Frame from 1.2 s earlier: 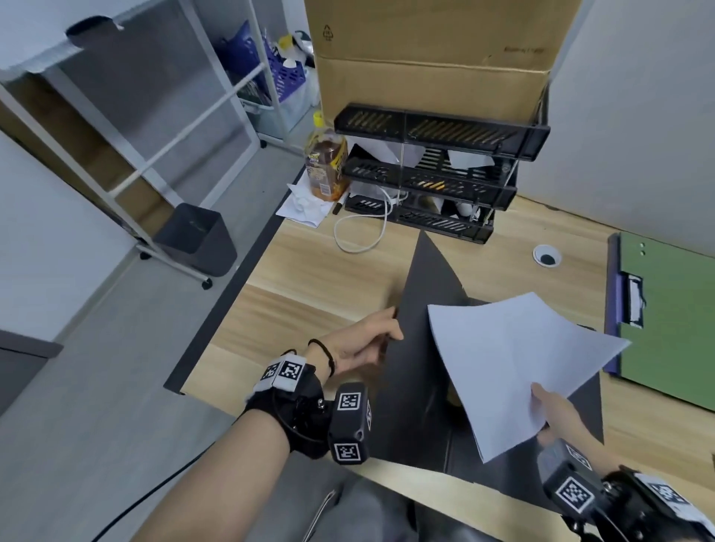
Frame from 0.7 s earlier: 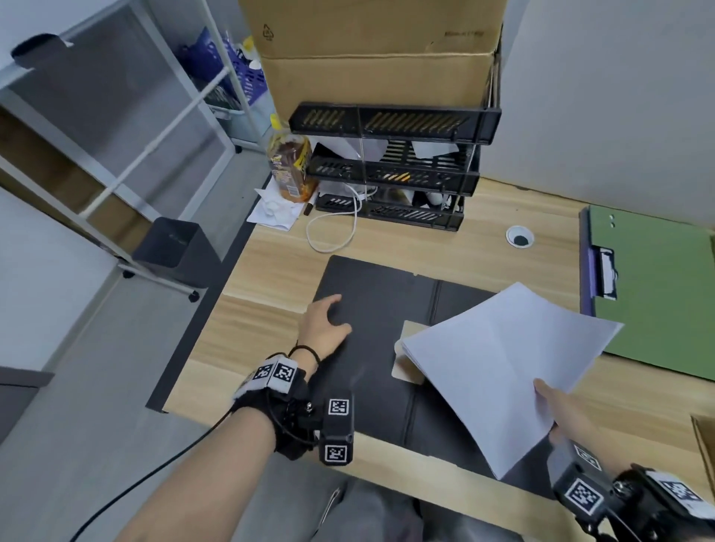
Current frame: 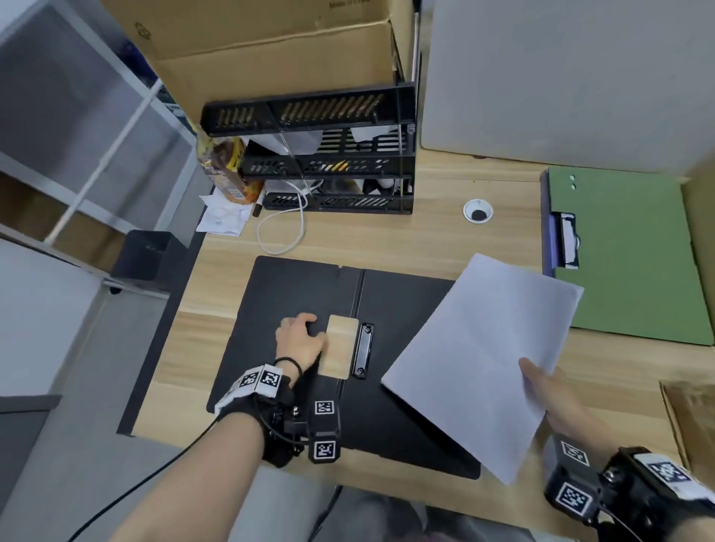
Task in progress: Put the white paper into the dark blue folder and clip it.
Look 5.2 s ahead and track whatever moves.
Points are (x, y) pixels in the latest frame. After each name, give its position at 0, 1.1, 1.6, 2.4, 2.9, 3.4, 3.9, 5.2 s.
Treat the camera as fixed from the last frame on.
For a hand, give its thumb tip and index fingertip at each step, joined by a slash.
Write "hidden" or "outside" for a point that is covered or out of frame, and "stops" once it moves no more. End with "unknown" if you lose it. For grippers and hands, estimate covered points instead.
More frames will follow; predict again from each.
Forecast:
white paper sheet: (487, 358) (459, 378) (448, 361) (449, 364) (438, 358) (438, 358) (438, 358) hidden
dark blue clip folder: (352, 360) (352, 360) (352, 360) (352, 360) (352, 360) (378, 356) (370, 352) (428, 334)
left hand: (322, 336)/(315, 320) (388, 347)/(375, 333) (387, 348)/(376, 334) (395, 348)/(372, 332) (315, 351)/(317, 341) (267, 369)/(252, 362) (299, 331)/(311, 309) (369, 342)/(375, 331)
right hand: (519, 361)/(512, 363) (491, 356)/(489, 369) (476, 337)/(473, 354) (478, 347)/(488, 339) (447, 356)/(435, 359) (396, 370)/(390, 356) (378, 342)/(371, 345) (480, 366)/(472, 382)

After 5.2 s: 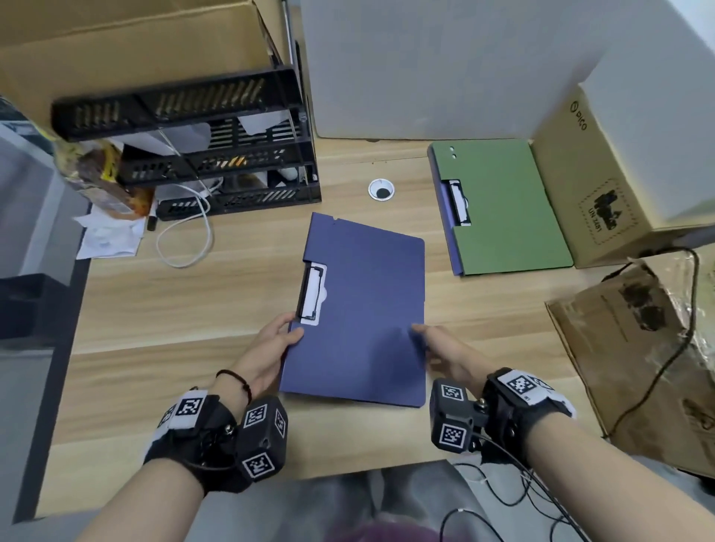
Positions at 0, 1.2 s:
dark blue clip folder: (360, 312) (499, 208)
left hand: (304, 331)/(308, 319) (381, 269)/(381, 267)
right hand: (410, 326)/(406, 342) (500, 262)/(499, 259)

